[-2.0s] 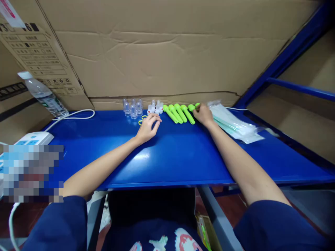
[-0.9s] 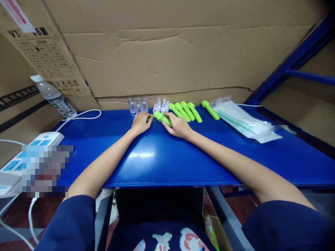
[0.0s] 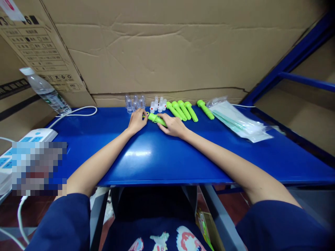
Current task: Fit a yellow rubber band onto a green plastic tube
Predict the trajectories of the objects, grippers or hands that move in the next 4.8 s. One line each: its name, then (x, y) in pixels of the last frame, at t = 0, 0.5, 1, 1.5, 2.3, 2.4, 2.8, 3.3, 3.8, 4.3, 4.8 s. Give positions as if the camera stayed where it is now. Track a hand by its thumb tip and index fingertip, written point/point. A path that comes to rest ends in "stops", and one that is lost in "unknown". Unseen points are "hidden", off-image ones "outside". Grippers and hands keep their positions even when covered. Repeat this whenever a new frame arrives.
green plastic tube: (159, 121) (160, 119) (163, 121) (165, 121) (167, 121) stops
yellow rubber band: (146, 115) (148, 106) (154, 113) (156, 115) (158, 111) stops
left hand: (147, 115)/(147, 116) (147, 107)/(149, 108) (157, 115)/(152, 115) (159, 116)/(155, 118) (159, 114)/(160, 111) (158, 114)/(159, 111) (157, 115)/(160, 109) (158, 115)/(162, 111) (158, 117)/(162, 111) (157, 116)/(161, 111) (156, 116)/(159, 111)
right hand: (158, 124)/(156, 115) (159, 122)/(158, 113) (159, 122)/(159, 110) (158, 125)/(152, 111) (157, 120)/(157, 109) (157, 119)/(157, 108) (158, 118)/(156, 105) (158, 117)/(158, 109) (158, 117)/(160, 111) (157, 116)/(162, 112) (157, 118)/(164, 113)

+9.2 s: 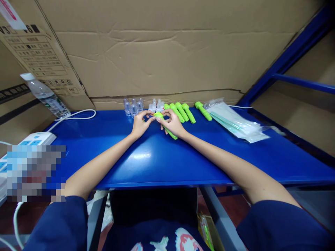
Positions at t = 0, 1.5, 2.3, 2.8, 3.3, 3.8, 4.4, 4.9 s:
left hand: (155, 117)/(154, 114) (157, 118)/(153, 119) (155, 119)/(155, 120) (161, 125)/(159, 129) (154, 120)/(157, 114) stops

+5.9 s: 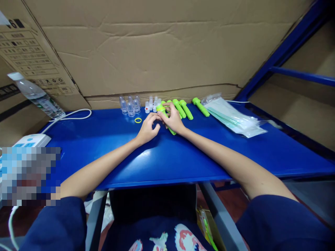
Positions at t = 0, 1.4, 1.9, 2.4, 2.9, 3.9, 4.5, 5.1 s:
green plastic tube: (166, 119) (167, 123) (166, 122) (167, 122) (164, 123) (157, 120) (153, 116) (171, 103)
yellow rubber band: (161, 109) (161, 113) (161, 112) (162, 113) (158, 114) (151, 114) (146, 112) (167, 96)
left hand: (158, 125)/(162, 122) (156, 124)/(158, 114) (155, 124)/(158, 114) (155, 124)/(158, 115) (154, 115)/(155, 110) (156, 113)/(153, 114) (153, 109)/(150, 114) (147, 106)/(150, 111)
right hand: (156, 112)/(161, 107) (160, 108)/(159, 117) (163, 103)/(159, 118) (163, 102)/(159, 116) (159, 109)/(157, 115) (154, 114)/(153, 116) (154, 116)/(157, 123) (169, 102)/(167, 99)

